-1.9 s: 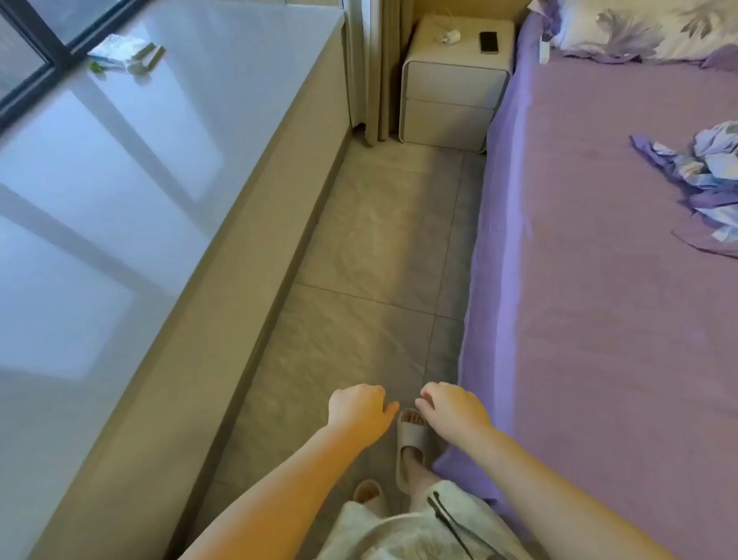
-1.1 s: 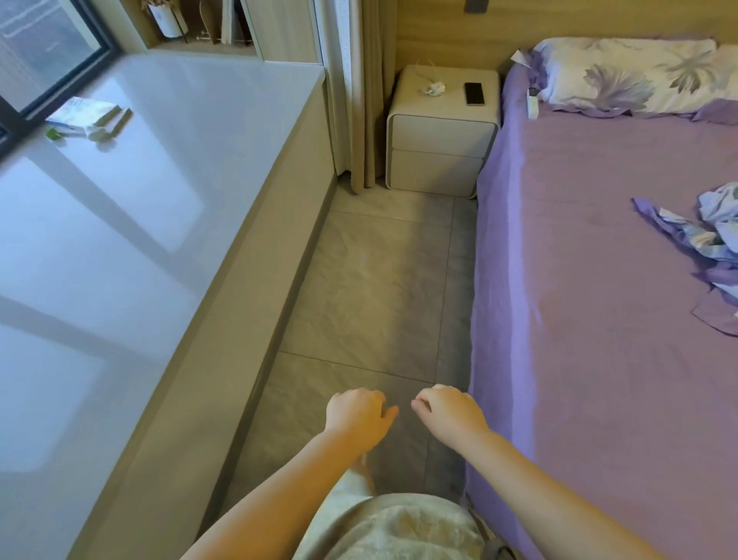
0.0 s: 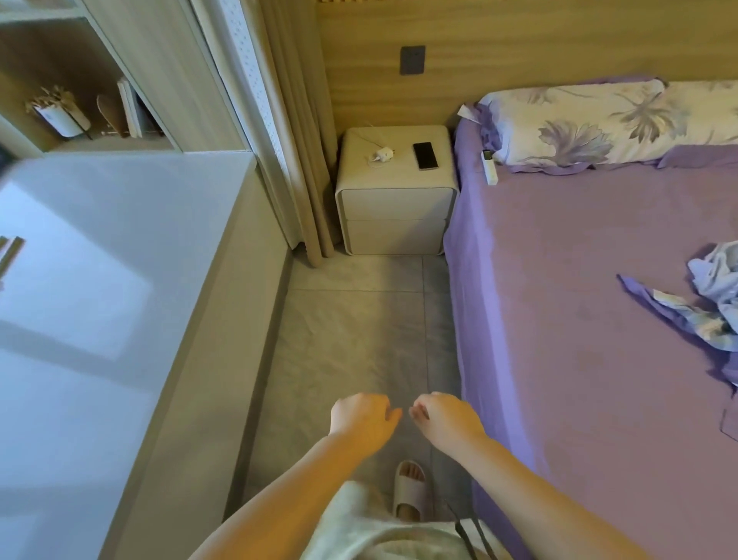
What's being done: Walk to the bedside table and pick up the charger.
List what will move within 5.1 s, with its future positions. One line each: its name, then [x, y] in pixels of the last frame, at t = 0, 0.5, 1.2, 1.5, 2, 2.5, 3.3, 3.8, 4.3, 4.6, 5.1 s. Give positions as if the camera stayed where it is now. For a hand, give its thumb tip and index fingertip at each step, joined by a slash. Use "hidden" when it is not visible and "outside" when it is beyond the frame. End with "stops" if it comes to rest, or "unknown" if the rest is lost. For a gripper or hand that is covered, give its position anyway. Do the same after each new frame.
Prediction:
white charger plug: [384, 154] [384, 154] [384, 154] [384, 154] [384, 154] [384, 154] [384, 154] [386, 153] [391, 128] [399, 87] [415, 61]
white charging cable: [372, 151] [372, 151] [372, 151] [372, 151] [372, 151] [372, 151] [372, 151] [379, 147] [381, 148] [395, 120] [399, 97]
left hand: [398, 406]/[382, 418] [406, 334]/[396, 344] [391, 236]/[382, 249] [402, 197]/[393, 211] [402, 152]/[393, 165] [389, 131]/[383, 143] [385, 130]/[382, 140] [384, 149]/[381, 149] [388, 130]/[387, 130] [394, 93]/[395, 84] [408, 71]/[407, 65]
right hand: [411, 403]/[416, 410] [426, 332]/[429, 344] [409, 231]/[410, 239] [424, 198]/[426, 208] [418, 157]/[421, 169] [405, 131]/[407, 141] [397, 133]/[400, 143] [386, 151]/[394, 150] [391, 126]/[394, 124] [400, 86]/[402, 78] [419, 56]/[417, 57]

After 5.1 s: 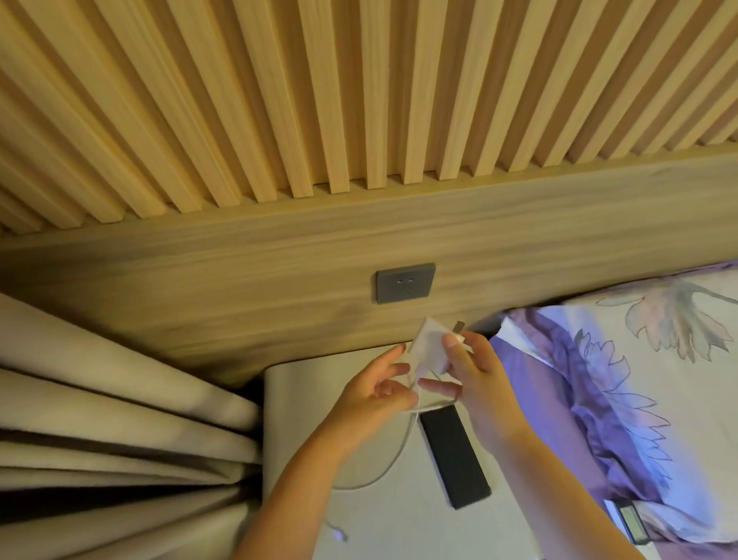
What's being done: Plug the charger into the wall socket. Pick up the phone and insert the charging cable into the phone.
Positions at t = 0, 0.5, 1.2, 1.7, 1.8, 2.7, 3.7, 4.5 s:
white charger plug: [434, 345] [429, 341] [405, 310] [408, 303] stops
white charging cable: [401, 445] [402, 467] [388, 484] [389, 480] [388, 479] [371, 456] [386, 505] [440, 490]
left hand: [420, 390]/[408, 341] [392, 402]/[393, 377] [378, 420]/[389, 410] [375, 422]/[378, 420] [372, 426]/[377, 419] [360, 428]/[355, 405] [338, 482]/[336, 482] [446, 497]/[449, 477]
right hand: [444, 337]/[438, 339] [443, 325]/[431, 329] [406, 309]/[396, 321] [412, 303]/[409, 322] [413, 302]/[410, 321] [388, 495]/[376, 482] [377, 476]/[369, 469] [477, 454]/[468, 452]

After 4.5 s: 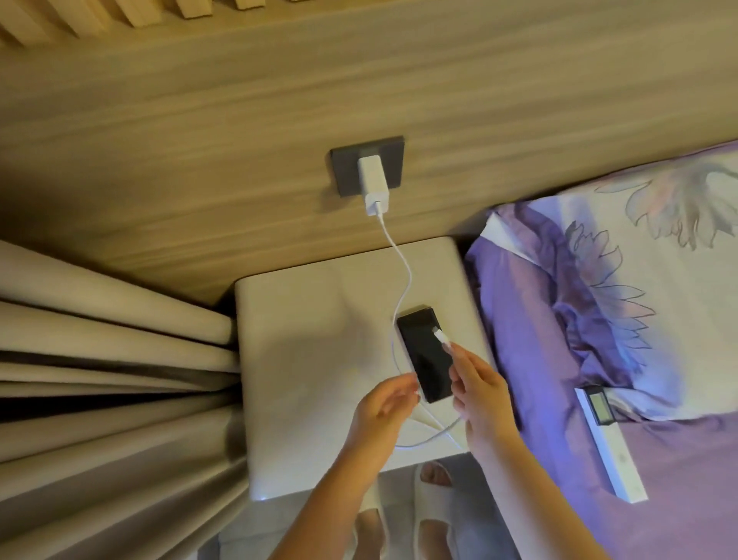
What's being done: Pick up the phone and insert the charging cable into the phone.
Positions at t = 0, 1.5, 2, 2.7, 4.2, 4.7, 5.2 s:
white charging cable: [413, 387] [496, 448] hidden hidden hidden hidden hidden
black smartphone: [426, 352] [479, 282] hidden hidden hidden hidden hidden
left hand: [414, 392]/[419, 374] [480, 312]/[470, 278] unknown
right hand: [449, 351]/[439, 349] [535, 257]/[522, 258] unknown

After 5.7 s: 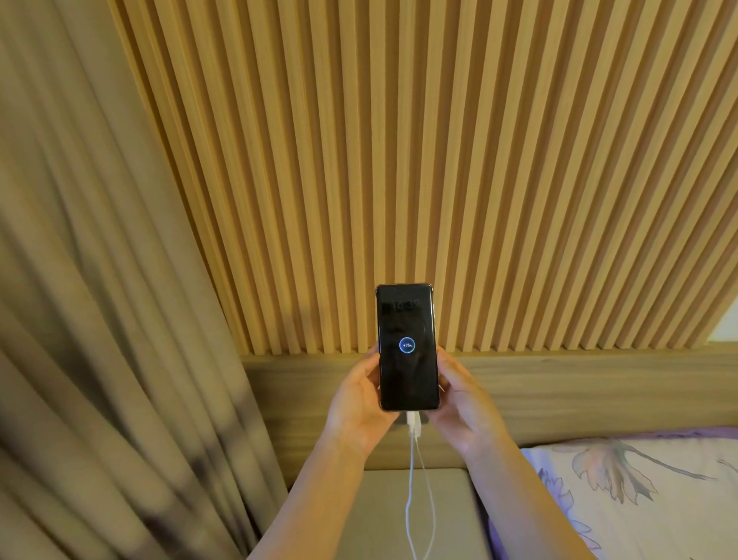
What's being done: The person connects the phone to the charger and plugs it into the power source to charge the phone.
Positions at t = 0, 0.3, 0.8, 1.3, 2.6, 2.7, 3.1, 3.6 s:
white charging cable: [408, 508] [409, 505] [409, 514] [402, 533] [426, 539] [429, 538] [428, 535] [423, 516]
black smartphone: [407, 346] [409, 346] [403, 361] [390, 390] [359, 544] [360, 547] [363, 552] [363, 542]
left hand: [387, 353]/[403, 337] [388, 353]/[404, 338] [383, 369]/[400, 358] [372, 397]/[391, 387] [343, 554]/[351, 547] [345, 556]/[352, 551] outside/[357, 556] [359, 535]/[356, 529]
right hand: [432, 351]/[412, 344] [432, 350]/[412, 344] [427, 363]/[405, 359] [412, 393]/[395, 389] outside/[370, 542] outside/[370, 547] outside/[364, 553] [386, 528]/[390, 518]

